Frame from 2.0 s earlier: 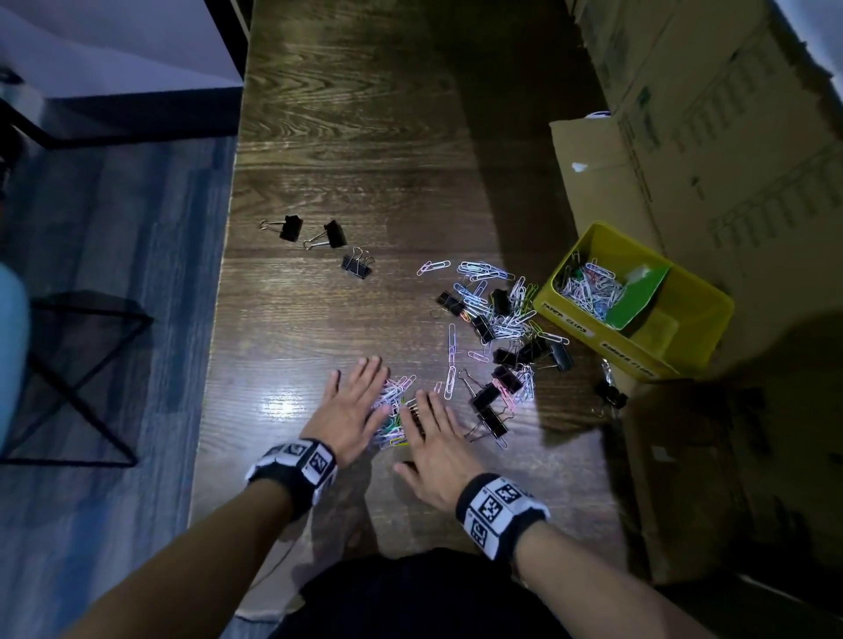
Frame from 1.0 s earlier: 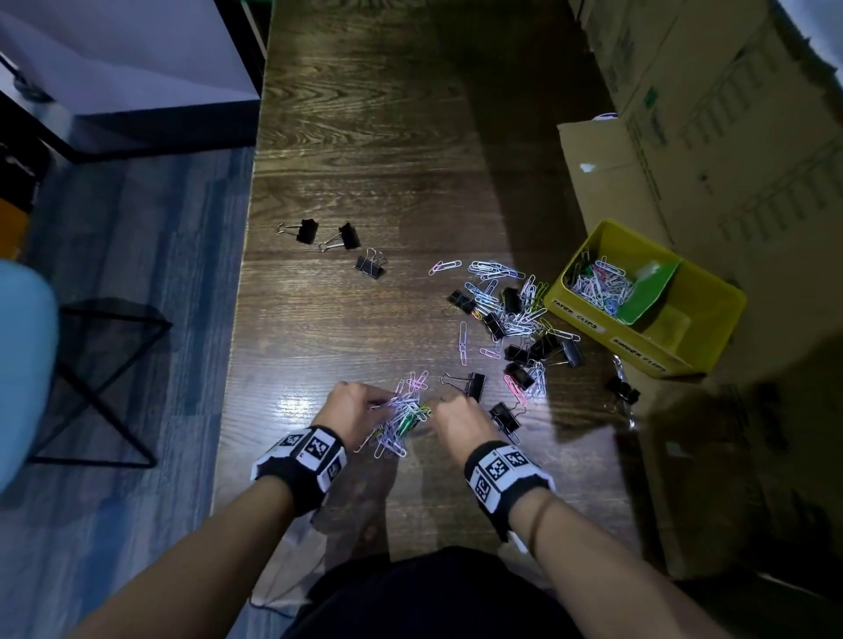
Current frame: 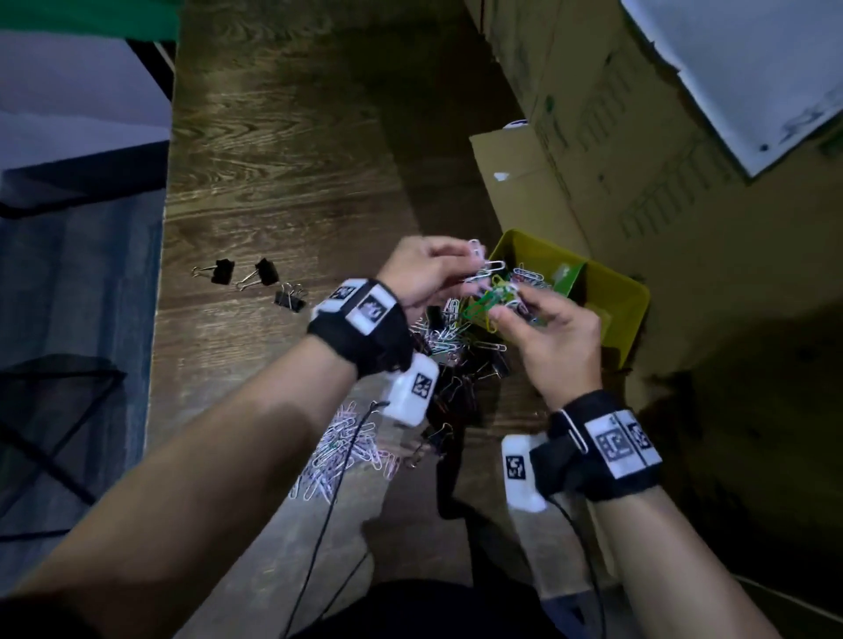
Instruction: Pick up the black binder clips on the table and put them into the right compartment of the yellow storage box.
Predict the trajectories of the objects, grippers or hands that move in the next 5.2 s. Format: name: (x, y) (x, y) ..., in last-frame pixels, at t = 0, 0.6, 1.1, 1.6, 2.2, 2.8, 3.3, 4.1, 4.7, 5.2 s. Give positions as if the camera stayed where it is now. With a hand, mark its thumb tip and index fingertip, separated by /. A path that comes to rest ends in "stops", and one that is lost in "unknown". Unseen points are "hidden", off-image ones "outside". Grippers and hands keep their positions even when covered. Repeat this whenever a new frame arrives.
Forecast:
bunch of green and white paper clips: (498, 298) (517, 282) hidden hidden hidden hidden hidden hidden hidden hidden
bunch of pastel paper clips: (340, 455) (340, 455) (348, 453) (327, 458) (332, 454) (306, 396) (489, 268) hidden hidden hidden
bunch of white paper clips: hidden hidden hidden hidden hidden (379, 410) (520, 320) (510, 284) hidden hidden
left hand: (481, 269)/(482, 261) (454, 265)/(469, 261) (354, 434)/(350, 401) (326, 491)/(304, 421) (319, 456)/(320, 447) (311, 399)/(316, 386) (496, 278)/(497, 266) (352, 351)/(359, 336) (324, 487)/(305, 423) (315, 478)/(323, 446)
right hand: (489, 309)/(501, 280) (510, 285)/(516, 265) (384, 479)/(386, 486) (349, 488)/(347, 429) (363, 453)/(361, 448) (381, 420)/(389, 405) (517, 336)/(525, 321) (498, 286)/(502, 267) (352, 485)/(338, 430) (351, 459)/(340, 450)

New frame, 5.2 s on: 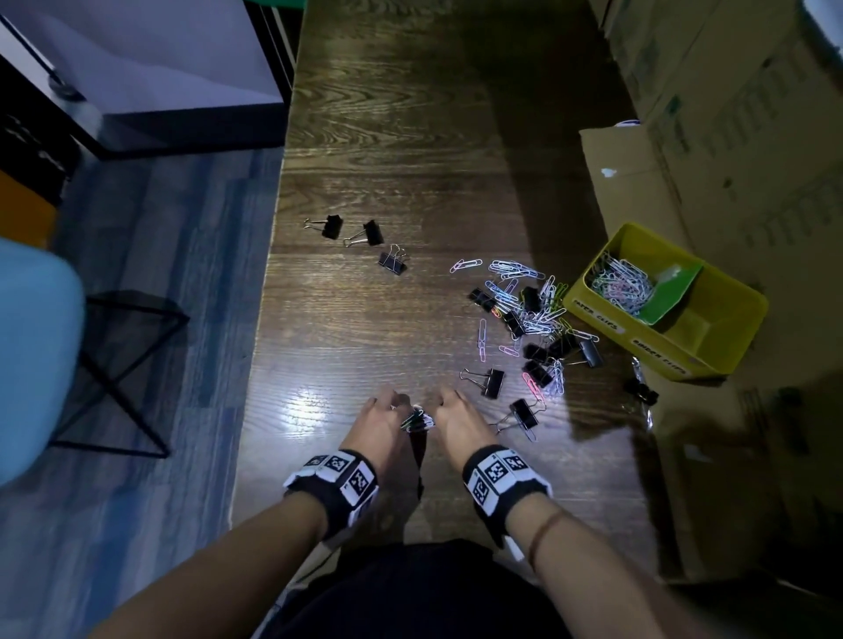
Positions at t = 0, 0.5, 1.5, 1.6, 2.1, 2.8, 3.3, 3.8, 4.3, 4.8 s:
small bunch of paper clips: (418, 420) (423, 411) (597, 246) (627, 247) hidden hidden hidden hidden hidden hidden
small bunch of white paper clips: hidden hidden (637, 286) (672, 268) (627, 270) hidden hidden hidden hidden hidden
small bunch of pink paper clips: hidden hidden (452, 412) (452, 412) (452, 412) (435, 418) (430, 429) stops
left hand: (406, 430)/(413, 403) (403, 410)/(406, 405) (601, 258)/(605, 256) (629, 261)/(632, 262) (619, 283)/(630, 282) (398, 430)/(417, 397) (412, 437)/(418, 415) (418, 458)/(422, 442) (417, 438)/(416, 429) (414, 424)/(419, 415)
right hand: (441, 418)/(428, 409) (444, 420)/(438, 415) (624, 297)/(638, 274) (657, 276)/(667, 257) (633, 269)/(636, 263) (464, 429)/(439, 408) (443, 430)/(437, 430) (457, 431)/(448, 424) (468, 435)/(446, 417) (458, 432)/(446, 418)

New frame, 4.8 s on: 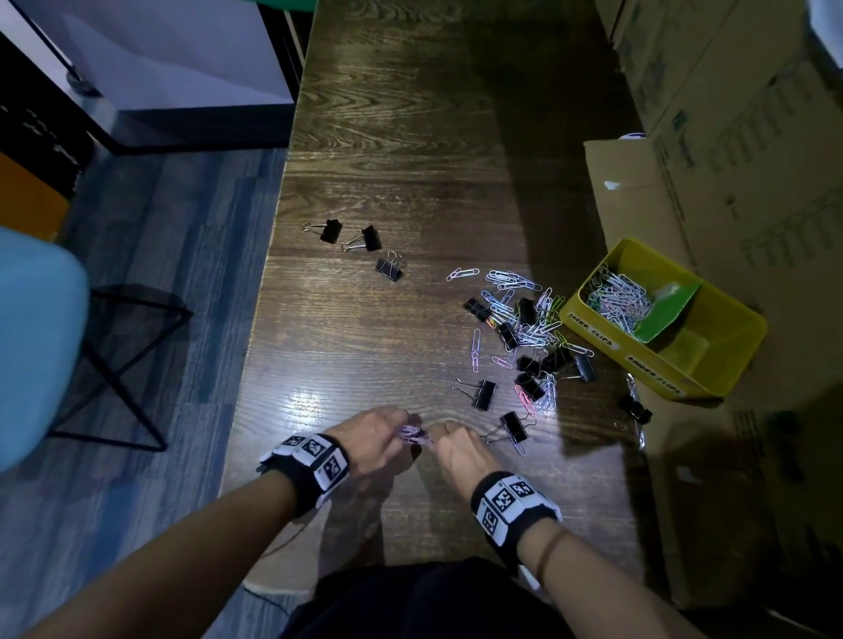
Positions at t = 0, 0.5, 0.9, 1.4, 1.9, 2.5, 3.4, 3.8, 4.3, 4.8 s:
black binder clip: (477, 308) (477, 308) (477, 308) (477, 308) (477, 308) hidden hidden (467, 280) (467, 275) (467, 268)
black binder clip: (507, 335) (507, 335) (507, 335) (507, 335) (507, 335) (507, 335) (507, 335) (507, 335) (503, 287) (591, 241)
black binder clip: (527, 311) (527, 311) (527, 311) (527, 311) (527, 311) (527, 311) (527, 311) (527, 311) (527, 311) (489, 294)
black binder clip: (529, 386) (529, 386) (529, 386) (529, 386) hidden hidden (529, 376) (575, 359) (583, 366) (576, 369)
black binder clip: (585, 368) (585, 368) (585, 368) (585, 368) (585, 368) hidden hidden hidden (617, 412) hidden
small bunch of pink paper clips: (412, 433) (353, 400) (374, 422) (394, 444) (446, 375) (644, 271) hidden hidden hidden hidden
left hand: (402, 432)/(408, 423) (351, 406)/(359, 415) (375, 384)/(379, 420) (388, 449)/(389, 442) (441, 374)/(443, 381) (640, 285)/(628, 291) (505, 332)/(507, 320) (436, 292)/(443, 274) (454, 305)/(457, 287) (540, 333)/(544, 307)
right hand: (446, 442)/(436, 428) (432, 431)/(432, 430) (403, 411)/(421, 430) (430, 445)/(426, 447) (528, 346)/(514, 359) (640, 278)/(626, 287) (541, 371)/(541, 367) (595, 362)/(594, 357) (619, 407)/(622, 406) (568, 374)/(582, 344)

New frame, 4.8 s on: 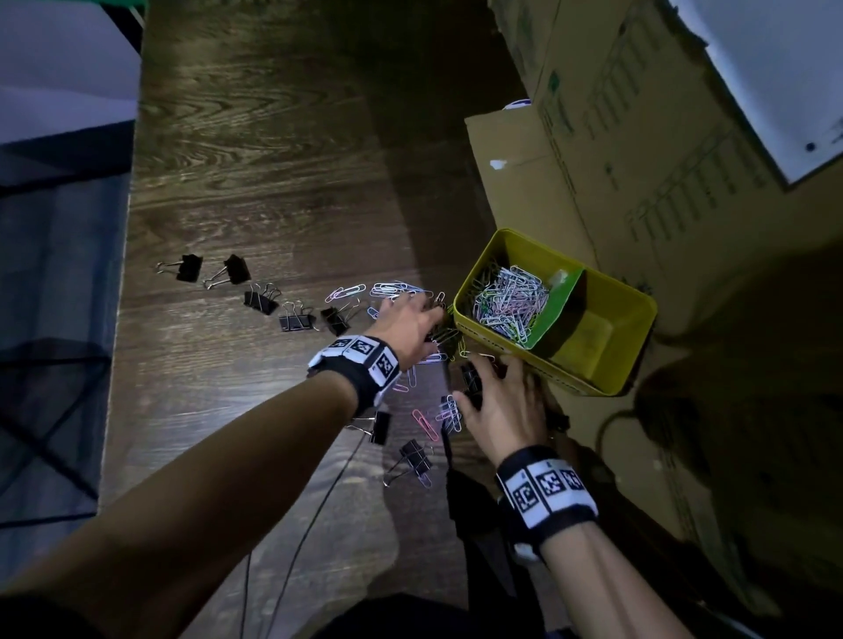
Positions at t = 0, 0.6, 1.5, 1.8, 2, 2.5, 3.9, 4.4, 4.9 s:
black binder clip: (372, 314) (316, 300) (298, 303) (298, 303) (298, 303) (298, 303) hidden hidden hidden
black binder clip: (473, 382) hidden hidden hidden hidden hidden (507, 403) stops
bunch of colored paper clips: (410, 327) (410, 327) (422, 334) (428, 340) (422, 351) (407, 382) (400, 391) (395, 386) (368, 385)
black binder clip: hidden hidden hidden hidden hidden hidden (347, 338) (316, 315) (316, 315)
left hand: (434, 346)/(437, 316) (312, 325)/(322, 307) (408, 309)/(407, 271) (423, 343)/(428, 310) (444, 331)/(452, 297) (393, 362)/(409, 326) (386, 406)/(396, 373) (393, 405)/(397, 368) (364, 391)/(362, 370)
right hand: (459, 393)/(474, 355) (506, 419)/(499, 407) (442, 402)/(468, 356) (440, 396)/(457, 352) (454, 375)/(472, 328) (429, 387)/(442, 347) (401, 432)/(435, 356) (406, 418)/(409, 372) (406, 406)/(411, 393)

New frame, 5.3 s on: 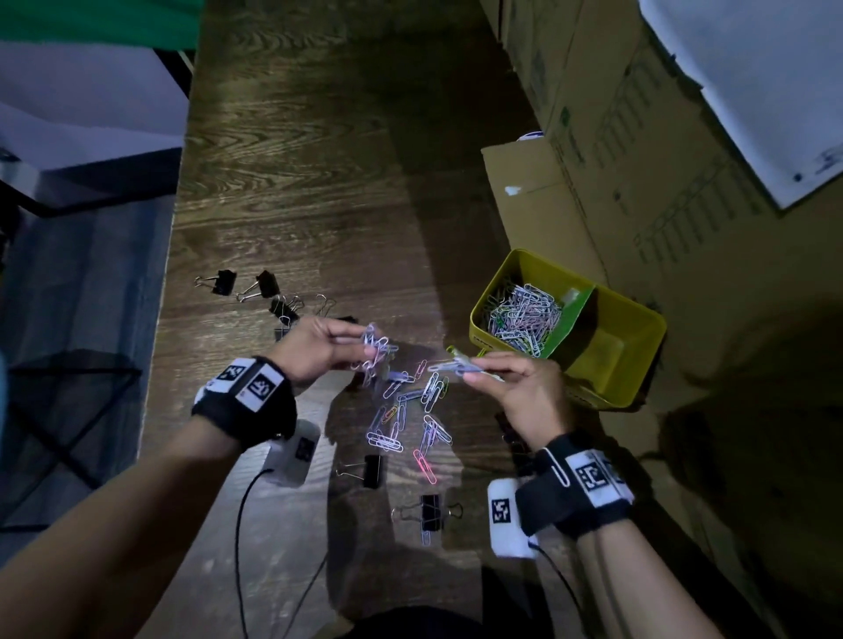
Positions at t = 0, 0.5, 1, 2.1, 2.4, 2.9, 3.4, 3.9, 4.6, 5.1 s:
yellow storage box: (568, 328) (568, 328) (568, 328) (568, 328) (568, 328) (568, 328) (568, 328) (568, 328) (506, 315) (462, 321)
bunch of colored paper clips: (374, 352) (539, 228) hidden hidden hidden hidden hidden hidden hidden hidden
small bunch of paper clips: (457, 365) (579, 265) (530, 296) hidden hidden hidden hidden hidden hidden hidden
small bunch of colored paper clips: (408, 415) (408, 415) (408, 415) (405, 415) (413, 409) (408, 418) (366, 414) (495, 295) hidden hidden
pink paper clips: hidden hidden hidden hidden hidden hidden (427, 415) (529, 315) (468, 322) hidden
left hand: (376, 355)/(384, 336) (536, 218)/(552, 196) (513, 301)/(515, 293) (383, 478)/(381, 413) (403, 433)/(406, 370) (397, 421)/(402, 412) (374, 412)/(377, 399) (504, 296)/(507, 279) (440, 352)/(447, 341) (358, 444)/(403, 395)
right hand: (464, 378)/(471, 355) (569, 284)/(592, 267) (526, 307)/(527, 293) (419, 443)/(430, 398) (418, 457)/(429, 372) (422, 429)/(419, 411) (423, 432)/(427, 418) (523, 330)/(533, 315) (461, 326)/(458, 318) (440, 478)/(434, 412)

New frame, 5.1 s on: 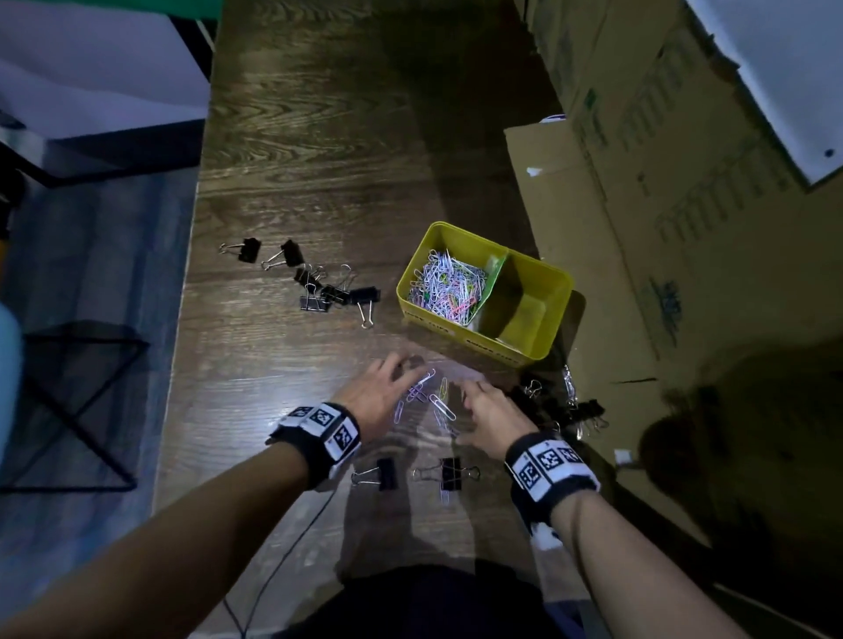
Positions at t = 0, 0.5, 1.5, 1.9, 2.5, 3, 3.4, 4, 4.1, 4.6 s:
black binder clip: (450, 473) (447, 465) (508, 440) (533, 430) (533, 430) (533, 430) (533, 430) (533, 430) (533, 430) hidden
small bunch of pastel paper clips: (427, 399) (427, 399) (429, 398) (427, 401) (425, 406) (425, 410) (399, 377) (450, 268) (445, 263) hidden
left hand: (381, 408)/(426, 363) (430, 479)/(428, 452) (405, 424)/(418, 376) (409, 421)/(425, 391) (408, 416)/(422, 387) (415, 435)/(418, 395) (396, 390)/(398, 388) (447, 274)/(450, 263) (433, 276)/(439, 270) (406, 421)/(417, 403)
right hand: (459, 443)/(454, 380) (436, 491)/(452, 452) (484, 438)/(490, 408) (435, 443)/(435, 387) (433, 432)/(432, 409) (440, 416)/(432, 419) (438, 385)/(442, 375) (453, 264)/(458, 251) (445, 276)/(452, 252) (444, 390)/(425, 386)

